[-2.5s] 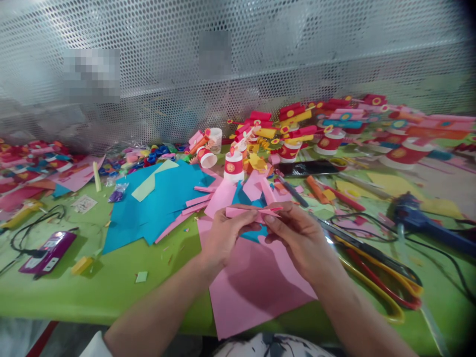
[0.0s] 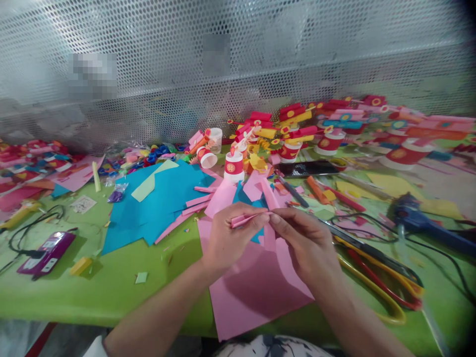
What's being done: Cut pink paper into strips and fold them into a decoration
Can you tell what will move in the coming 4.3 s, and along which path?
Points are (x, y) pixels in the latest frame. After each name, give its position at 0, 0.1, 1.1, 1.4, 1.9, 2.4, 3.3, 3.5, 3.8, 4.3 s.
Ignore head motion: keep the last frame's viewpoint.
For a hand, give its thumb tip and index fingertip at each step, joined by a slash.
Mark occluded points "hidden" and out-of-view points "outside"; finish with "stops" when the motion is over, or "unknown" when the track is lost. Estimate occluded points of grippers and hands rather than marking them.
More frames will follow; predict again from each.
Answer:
left hand: (268, 214)/(272, 212) (269, 216)/(273, 214) (262, 216)/(263, 216) (263, 212)/(261, 212) (263, 210)/(260, 215) (262, 210)/(258, 213) (258, 208)/(257, 208) (259, 206)/(258, 209) (260, 207)/(259, 208) (267, 212)/(265, 212)
right hand: (269, 217)/(268, 217) (270, 219)/(268, 216) (265, 218)/(264, 220) (267, 216)/(266, 217) (265, 216)/(265, 219) (269, 211)/(266, 213) (258, 216)/(259, 214) (258, 216)/(261, 214) (258, 215)/(261, 216) (266, 213)/(263, 214)

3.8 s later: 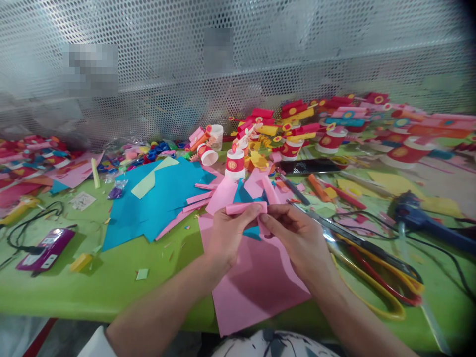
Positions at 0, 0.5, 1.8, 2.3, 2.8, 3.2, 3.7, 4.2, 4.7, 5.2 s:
folded pink paper strip: (251, 208) (253, 210) (253, 211) (257, 209) (256, 207) (261, 209) (263, 209) (267, 215) (272, 221) (277, 222)
left hand: (263, 204)/(261, 205) (270, 209)/(267, 210) (266, 207)/(265, 211) (276, 213)/(272, 212) (268, 209)/(268, 207) (263, 212)/(263, 214) (269, 208)/(267, 210) (271, 210)/(267, 209) (270, 205)/(267, 212) (262, 208)/(267, 207)
right hand: (260, 212)/(263, 213) (269, 210)/(265, 211) (268, 213)/(267, 213) (274, 211)/(274, 207) (268, 211)/(265, 208) (275, 210)/(276, 211) (274, 209)/(276, 211) (273, 211)/(273, 212) (271, 213)/(272, 213) (268, 217)/(270, 214)

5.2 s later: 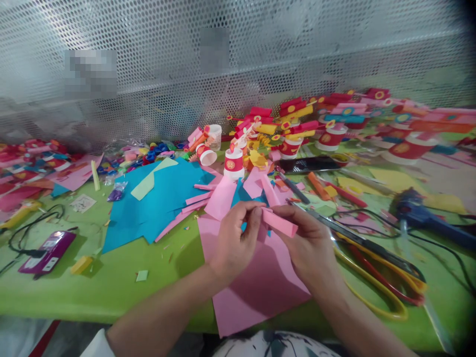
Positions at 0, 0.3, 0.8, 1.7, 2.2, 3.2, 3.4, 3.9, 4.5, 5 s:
folded pink paper strip: (275, 222) (270, 222) (271, 218) (275, 213) (271, 215) (261, 229) (258, 233) (263, 213) (261, 205) (264, 209)
left hand: (260, 208)/(265, 207) (259, 207)/(263, 210) (255, 207)/(258, 209) (265, 212)/(267, 217) (268, 213)/(270, 216) (261, 210)/(261, 227) (262, 210)/(258, 223) (268, 218)/(266, 215) (264, 210)/(263, 208) (264, 212)/(267, 212)
right hand: (266, 217)/(268, 214) (266, 217)/(266, 215) (260, 219)/(262, 211) (271, 214)/(270, 208) (269, 215)/(272, 211) (267, 216)/(268, 218) (268, 213)/(266, 220) (268, 208)/(266, 214) (265, 205)/(257, 201) (269, 210)/(259, 206)

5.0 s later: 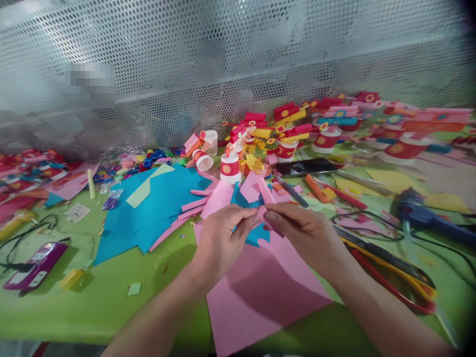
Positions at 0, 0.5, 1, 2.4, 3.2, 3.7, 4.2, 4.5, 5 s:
folded pink paper strip: (260, 213) (260, 216) (259, 216) (265, 228) (259, 220) (261, 218) (263, 211) (255, 204) (263, 210)
left hand: (260, 217)/(264, 217) (260, 213)/(258, 218) (265, 219)/(257, 220) (261, 216)/(255, 218) (253, 211)/(253, 222) (257, 219)/(264, 212) (251, 214)/(252, 212) (252, 207)/(246, 212) (264, 220)/(253, 221)
right hand: (265, 214)/(255, 210) (260, 216)/(254, 211) (264, 213)/(258, 209) (258, 222)/(250, 218) (256, 221)/(252, 221) (262, 222)/(263, 230) (270, 216)/(267, 192) (262, 220)/(260, 211) (264, 219)/(265, 226)

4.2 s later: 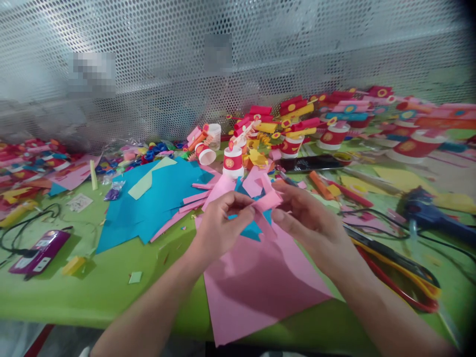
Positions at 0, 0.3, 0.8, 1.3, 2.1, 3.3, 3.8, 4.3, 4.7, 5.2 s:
folded pink paper strip: (266, 204) (258, 197) (266, 204) (265, 204) (260, 205) (261, 203) (261, 204) (262, 208) (258, 219) (255, 213)
left hand: (253, 207)/(255, 205) (254, 200)/(249, 204) (267, 213)/(255, 214) (259, 205)/(255, 210) (254, 205)/(249, 212) (260, 206)/(256, 208) (263, 209)/(256, 209) (265, 209)/(256, 208) (257, 209)/(258, 211) (264, 211)/(257, 203)
right hand: (273, 209)/(270, 186) (265, 213)/(263, 205) (266, 212)/(267, 219) (259, 217)/(269, 231) (255, 217)/(256, 222) (262, 216)/(261, 209) (265, 215)/(268, 206) (266, 215)/(268, 206) (265, 215)/(265, 210) (265, 214)/(265, 199)

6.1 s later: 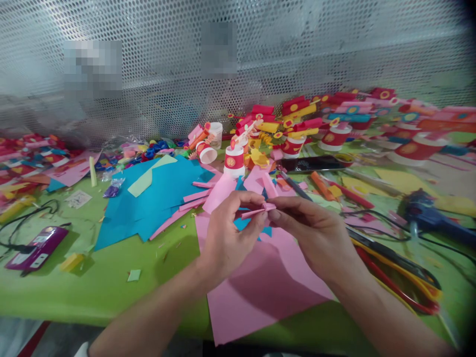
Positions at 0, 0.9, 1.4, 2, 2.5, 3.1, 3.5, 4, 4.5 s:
folded pink paper strip: (258, 210) (258, 209) (256, 208) (258, 205) (257, 207) (264, 199) stops
left hand: (268, 211)/(264, 202) (266, 209)/(267, 209) (265, 205)/(264, 206) (269, 209)/(269, 211) (266, 213)/(264, 222) (276, 212)/(267, 213) (274, 207)/(265, 208) (272, 207)/(261, 213) (271, 207)/(259, 209)
right hand: (269, 212)/(269, 202) (266, 215)/(267, 208) (267, 213)/(263, 206) (272, 210)/(268, 202) (272, 207)/(265, 203) stops

